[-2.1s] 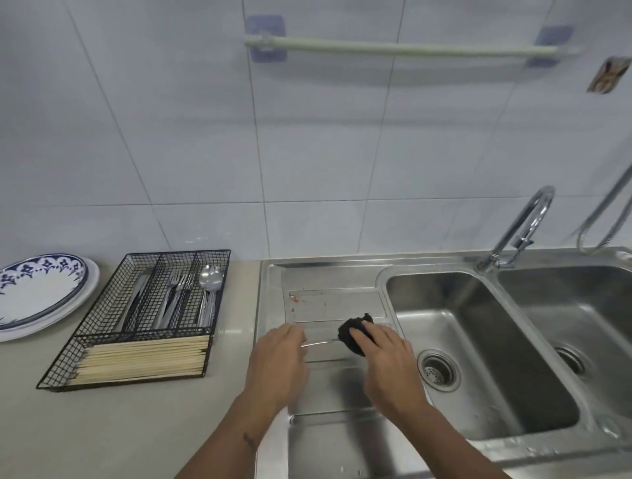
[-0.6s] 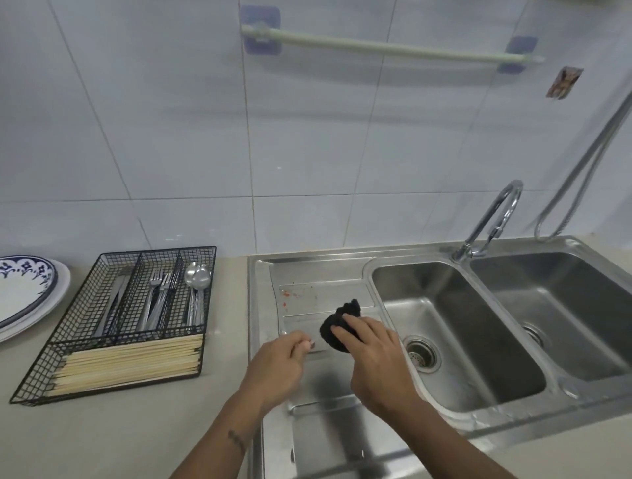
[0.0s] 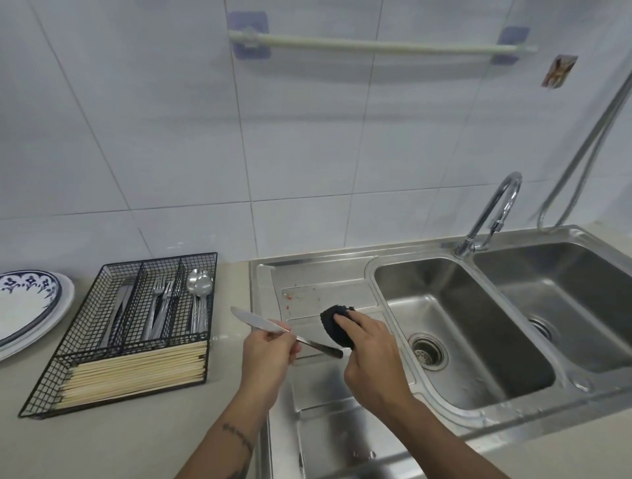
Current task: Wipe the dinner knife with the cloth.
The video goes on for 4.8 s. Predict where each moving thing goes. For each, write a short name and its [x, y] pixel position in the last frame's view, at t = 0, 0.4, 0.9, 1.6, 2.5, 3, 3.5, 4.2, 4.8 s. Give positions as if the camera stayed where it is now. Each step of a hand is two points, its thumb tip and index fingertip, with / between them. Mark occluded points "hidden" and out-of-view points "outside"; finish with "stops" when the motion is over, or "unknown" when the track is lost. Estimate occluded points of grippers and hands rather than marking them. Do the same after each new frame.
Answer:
black cloth: [337, 324] [329, 319] [315, 320] [294, 317] [283, 309] [318, 311] [359, 323] [356, 323] [340, 325]
steel dinner knife: [286, 333] [286, 325] [283, 327] [229, 332] [119, 300] hidden hidden hidden hidden
steel dinner knife: [278, 304] [278, 304] [278, 304] [278, 304] [278, 304] [278, 304] [280, 300] [277, 311] [289, 330]
left hand: [290, 338]/[292, 332] [287, 326]/[293, 319] [283, 320]/[291, 329] [227, 323]/[239, 329] [112, 312]/[121, 315] [220, 291]/[227, 285] [282, 321]/[273, 310] [269, 331]/[260, 318] [272, 340]/[272, 331]
right hand: [357, 354]/[338, 316] [345, 357]/[326, 319] [337, 356]/[315, 318] [318, 358]/[294, 320] [304, 337]/[282, 306] [339, 337]/[318, 305] [380, 343]/[358, 318] [378, 339]/[355, 316] [363, 343]/[338, 314]

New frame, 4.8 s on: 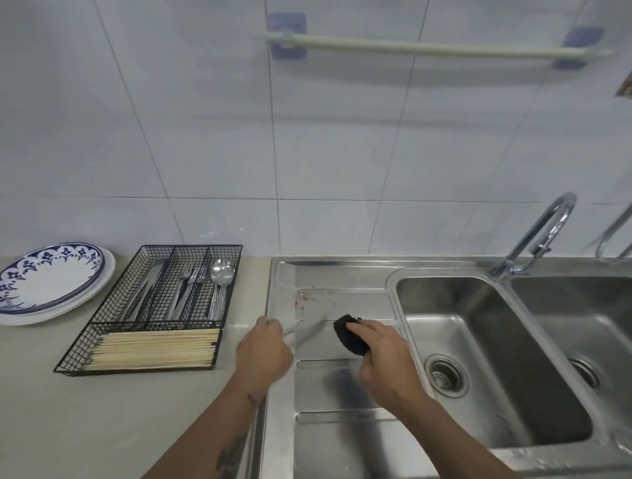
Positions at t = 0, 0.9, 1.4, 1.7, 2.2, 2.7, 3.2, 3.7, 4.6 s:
black cloth: [349, 334] [392, 309] [338, 315] [351, 323] [339, 318] [338, 313] [343, 313] [335, 304] [345, 309]
steel dinner knife: [298, 331] [328, 319] [319, 326] [320, 337] [316, 334] [316, 331] [312, 313] [310, 302] [311, 308]
left hand: [280, 338]/[281, 329] [302, 313]/[308, 315] [312, 321]/[313, 330] [304, 337]/[312, 348] [303, 336]/[307, 344] [312, 333]/[314, 349] [310, 302]/[309, 311] [309, 305]/[317, 299] [301, 293]/[304, 311]
right hand: [370, 357]/[348, 323] [409, 344]/[394, 303] [352, 364]/[333, 320] [365, 377]/[347, 329] [356, 378]/[335, 327] [360, 364]/[337, 316] [361, 338]/[348, 297] [353, 352]/[336, 303] [366, 354]/[346, 308]

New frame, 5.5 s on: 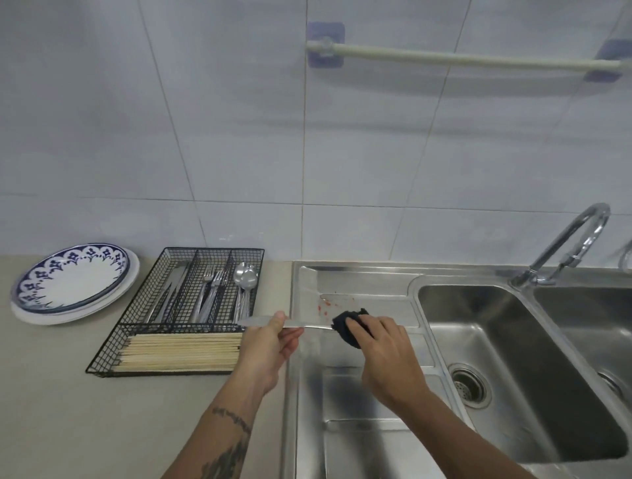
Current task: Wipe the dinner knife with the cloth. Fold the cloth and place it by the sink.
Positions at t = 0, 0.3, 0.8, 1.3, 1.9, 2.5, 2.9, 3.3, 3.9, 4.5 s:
black cloth: [349, 326] [320, 314] [302, 323] [307, 326] [329, 340] [405, 409] [444, 416] [474, 439] [473, 403] [458, 471]
steel dinner knife: [294, 324] [220, 322] [170, 279] [172, 279] hidden hidden hidden hidden hidden hidden
left hand: [283, 315]/[291, 321] [208, 288]/[218, 303] [159, 267]/[167, 274] [172, 266]/[177, 273] [250, 292]/[261, 286] [387, 379]/[396, 381] [435, 385]/[446, 386] [444, 403]/[457, 390] [441, 406]/[459, 404] [431, 468]/[433, 454]
right hand: [367, 376]/[350, 329] [342, 354]/[322, 311] [325, 350]/[302, 314] [328, 345]/[309, 317] [346, 358]/[329, 327] [416, 430]/[411, 384] [453, 419]/[445, 376] [476, 412]/[482, 408] [500, 417]/[499, 410] outside/[464, 438]

